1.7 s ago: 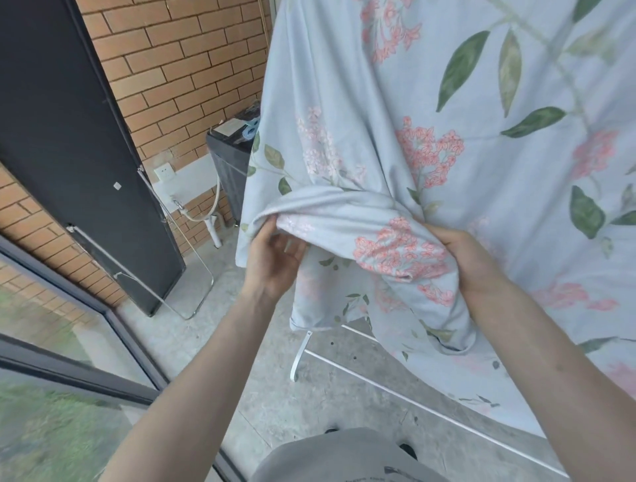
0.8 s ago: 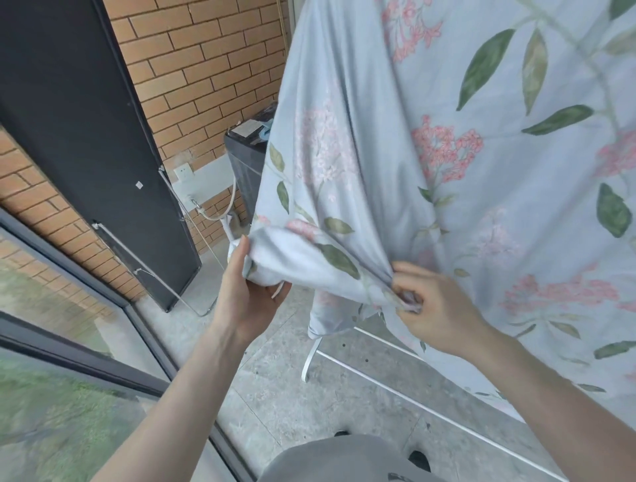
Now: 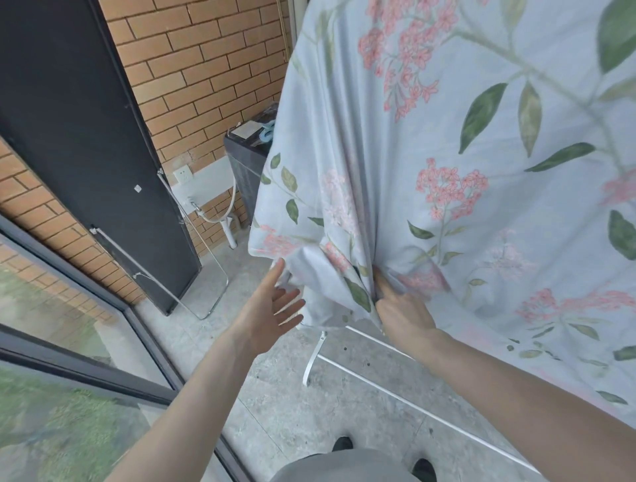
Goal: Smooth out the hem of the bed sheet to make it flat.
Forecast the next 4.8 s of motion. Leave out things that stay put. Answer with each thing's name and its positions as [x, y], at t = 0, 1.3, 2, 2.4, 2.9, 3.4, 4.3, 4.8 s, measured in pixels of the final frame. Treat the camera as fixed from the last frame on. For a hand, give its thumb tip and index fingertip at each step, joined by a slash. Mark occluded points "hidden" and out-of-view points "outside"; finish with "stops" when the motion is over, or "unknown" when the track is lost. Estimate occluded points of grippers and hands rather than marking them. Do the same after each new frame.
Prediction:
light blue floral bed sheet: [462, 189] [432, 177] [473, 168] [481, 177] [510, 187] [611, 207] outside outside
left hand: [286, 262]/[296, 286] [292, 312]/[287, 317] [322, 163]/[298, 181] [261, 139]/[253, 161] [291, 154]/[273, 171] [499, 354]/[503, 343] [599, 312]/[594, 323] [566, 340]/[568, 356]
right hand: [392, 310]/[374, 283] [352, 243]/[366, 252] [348, 281]/[359, 288] [433, 267]/[445, 276] [494, 327]/[501, 338] outside outside outside

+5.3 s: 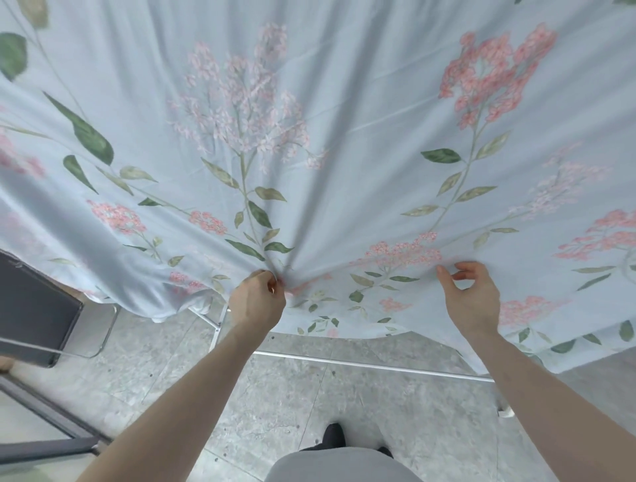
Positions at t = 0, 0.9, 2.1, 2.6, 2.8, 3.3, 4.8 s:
light blue floral bed sheet: [328, 169] [470, 168] [523, 189] [550, 169] [550, 169] [548, 177] [583, 212]
left hand: [273, 284]/[270, 297] [422, 295]/[417, 314] [592, 356]/[599, 360] outside outside outside outside
right hand: [441, 267]/[457, 268] [569, 314]/[600, 314] outside outside outside outside outside

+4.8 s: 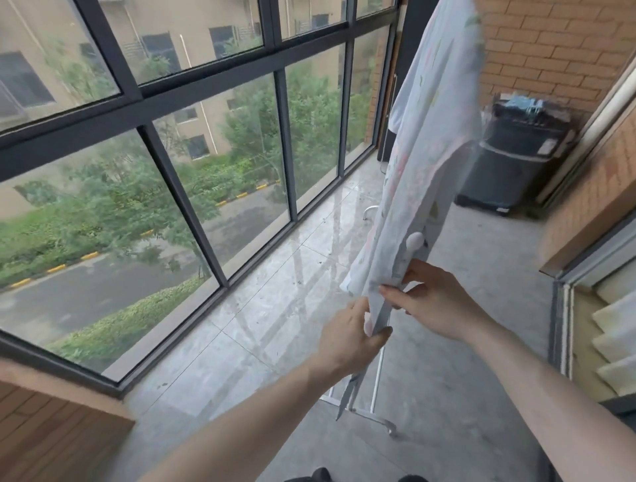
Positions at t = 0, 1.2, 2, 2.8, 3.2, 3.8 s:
light blue floral bed sheet: [422, 169] [326, 133] [321, 118] [321, 106] [309, 115] [315, 121]
left hand: [389, 328]/[380, 305] [241, 258]/[235, 261] [223, 248]/[208, 242] [131, 52]/outside [72, 16]/[96, 6] [96, 41]/[110, 51]
right hand: [378, 286]/[386, 275] [311, 268]/[308, 250] [341, 264]/[334, 248] [230, 166]/[246, 132] [241, 129]/[249, 151] [172, 109]/[199, 130]

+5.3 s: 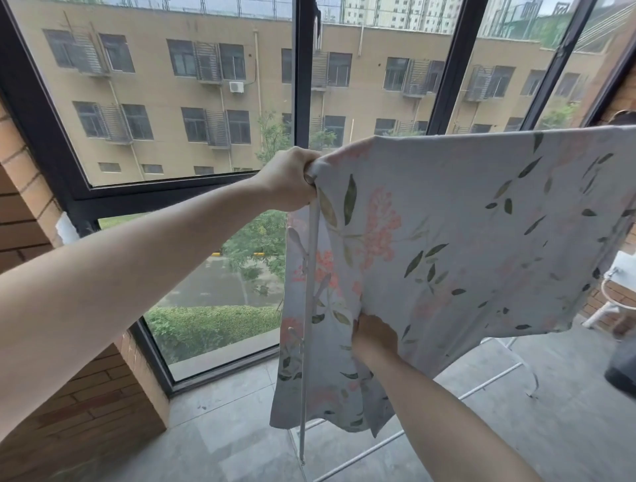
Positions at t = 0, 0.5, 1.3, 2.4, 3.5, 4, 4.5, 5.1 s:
light blue floral bed sheet: [447, 253] [453, 259] [447, 260] [399, 245] stops
left hand: [308, 186]/[322, 184] [326, 187]/[312, 187] [303, 170]/[306, 183] [477, 213]/[508, 193] [625, 206]/[629, 197] outside outside outside
right hand: [360, 318]/[361, 331] [330, 298]/[337, 320] [314, 341]/[323, 368] [510, 288]/[513, 277] outside outside outside outside

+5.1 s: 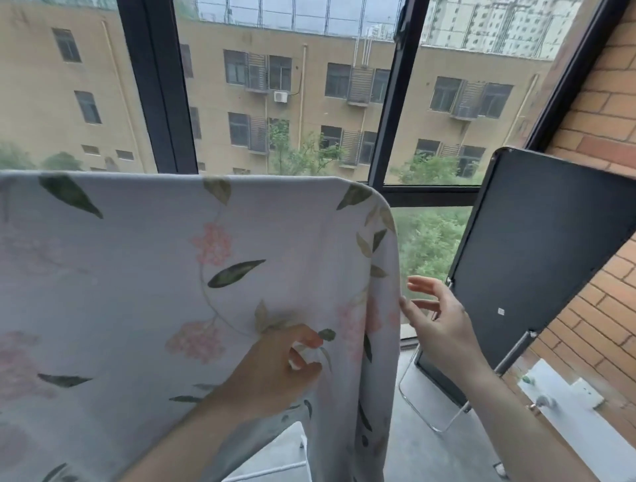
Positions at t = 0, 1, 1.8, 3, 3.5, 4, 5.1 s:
light blue floral bed sheet: [189, 318] [223, 348] [223, 360] [231, 340] [236, 343] [242, 347] [153, 284]
left hand: [318, 363]/[324, 346] [378, 423]/[378, 451] [366, 444]/[364, 456] [242, 193]/[132, 194] unknown
right hand: [400, 296]/[406, 281] [417, 293]/[434, 306] [405, 317]/[426, 322] [371, 253]/[371, 266] unknown

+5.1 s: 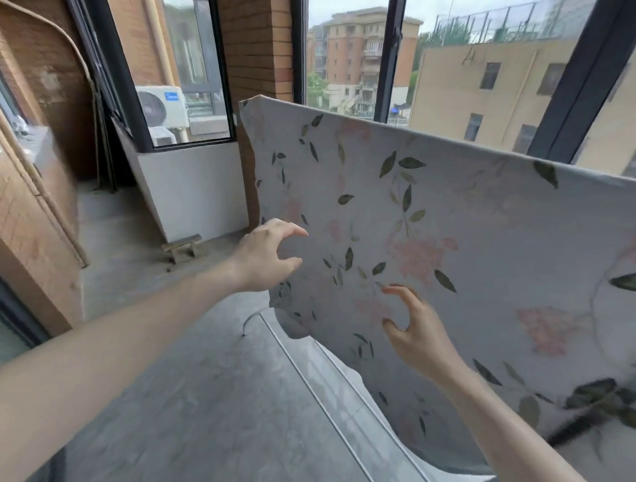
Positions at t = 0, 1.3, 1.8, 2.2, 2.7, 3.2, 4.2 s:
light blue floral bed sheet: [447, 273] [447, 273] [447, 273] [283, 162] [264, 146] [273, 150] [280, 175]
left hand: [298, 259]/[305, 236] [188, 139]/[192, 132] [223, 116]/[225, 113] [237, 107]/[239, 109] [245, 89]/[246, 95] [275, 75]/[279, 80] [246, 179]/[253, 177]
right hand: [386, 320]/[379, 290] [229, 147]/[228, 133] [240, 110]/[241, 99] [247, 96]/[250, 86] [265, 94]/[272, 104] [274, 86]/[278, 101] [250, 184]/[254, 183]

